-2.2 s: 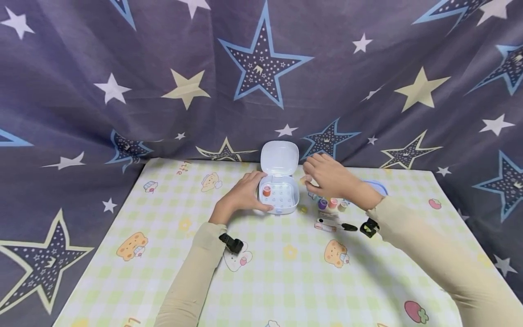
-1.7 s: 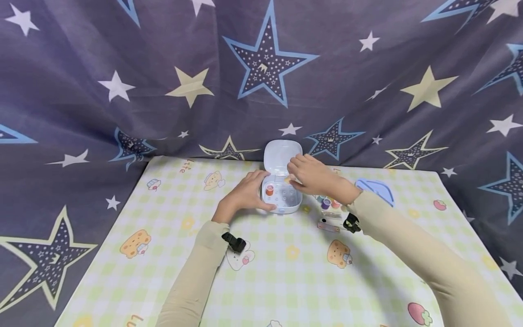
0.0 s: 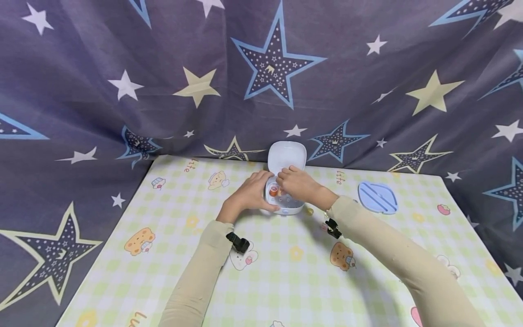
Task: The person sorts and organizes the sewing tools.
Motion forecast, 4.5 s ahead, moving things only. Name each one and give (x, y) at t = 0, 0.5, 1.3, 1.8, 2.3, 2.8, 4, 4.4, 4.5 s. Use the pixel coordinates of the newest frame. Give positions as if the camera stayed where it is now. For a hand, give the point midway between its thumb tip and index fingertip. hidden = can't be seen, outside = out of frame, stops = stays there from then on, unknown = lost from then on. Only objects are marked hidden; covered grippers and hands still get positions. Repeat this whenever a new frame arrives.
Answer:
right hand: (273, 187) (273, 188) (286, 174) (320, 178) (326, 194) (325, 203) stops

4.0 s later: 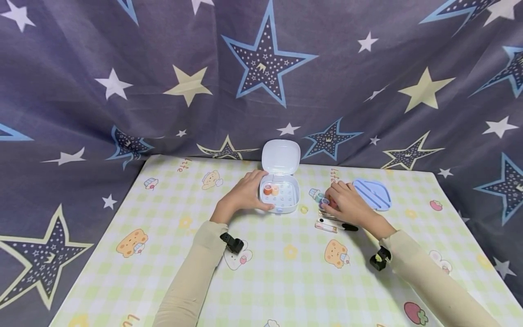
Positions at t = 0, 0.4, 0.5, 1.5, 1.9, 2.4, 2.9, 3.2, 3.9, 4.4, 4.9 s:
purple thread spool: (324, 203) (324, 202) (324, 202) (313, 194) (301, 185) (291, 183) (287, 183) (286, 184) (284, 188) stops
right hand: (317, 202) (318, 201) (318, 200) (307, 191) (296, 183) (285, 180) (281, 180) (280, 181) (276, 185) stops

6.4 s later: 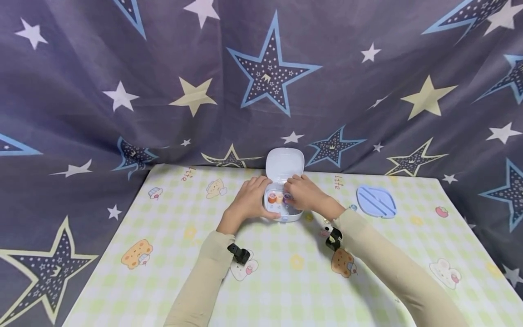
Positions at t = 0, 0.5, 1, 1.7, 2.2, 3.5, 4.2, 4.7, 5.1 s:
mint green thread spool: hidden hidden hidden (326, 201) (327, 200) (324, 198) (311, 189) (303, 191) (299, 193)
right hand: (280, 198) (282, 192) (303, 187) (316, 198) (319, 201) (319, 195) (305, 188) (295, 191) (292, 194)

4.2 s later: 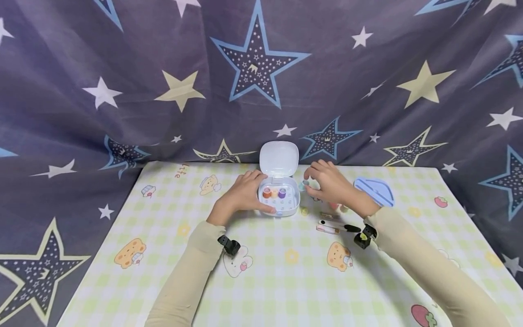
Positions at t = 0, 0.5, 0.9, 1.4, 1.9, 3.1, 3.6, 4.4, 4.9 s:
mint green thread spool: (306, 183) (297, 185) (294, 187) (292, 189) (291, 189) stops
right hand: (299, 182) (289, 186) (286, 189) (284, 189) (284, 190) (283, 190) (283, 189) (324, 182) (346, 194)

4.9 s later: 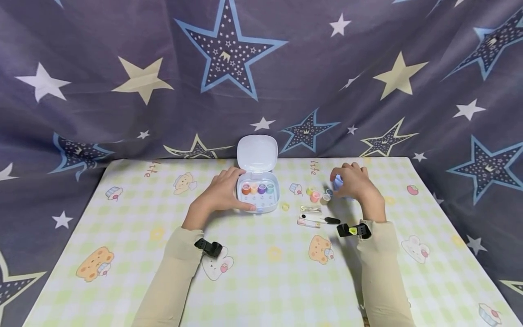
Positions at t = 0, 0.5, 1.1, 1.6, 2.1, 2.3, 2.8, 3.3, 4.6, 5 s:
blue thread spool: (328, 193) (329, 191) (329, 178) (303, 160) (268, 171) (259, 176) (252, 188) (247, 193) stops
right hand: (325, 188) (323, 193) (325, 177) (301, 162) (267, 170) (259, 177) (248, 186) (241, 192) stops

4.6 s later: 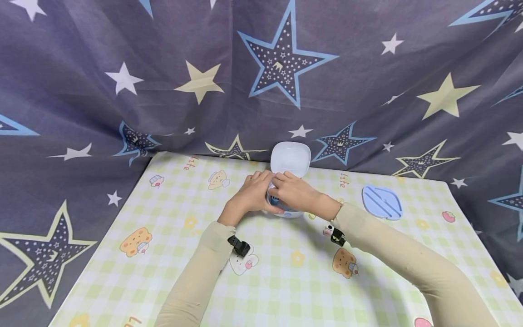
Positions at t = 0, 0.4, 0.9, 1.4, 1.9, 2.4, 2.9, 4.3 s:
white thread spool: hidden hidden hidden hidden (352, 213) (352, 212) (352, 211) (323, 184)
right hand: (268, 197) (270, 196) (306, 185) (341, 198) (348, 207) (348, 208) (348, 209) (318, 181)

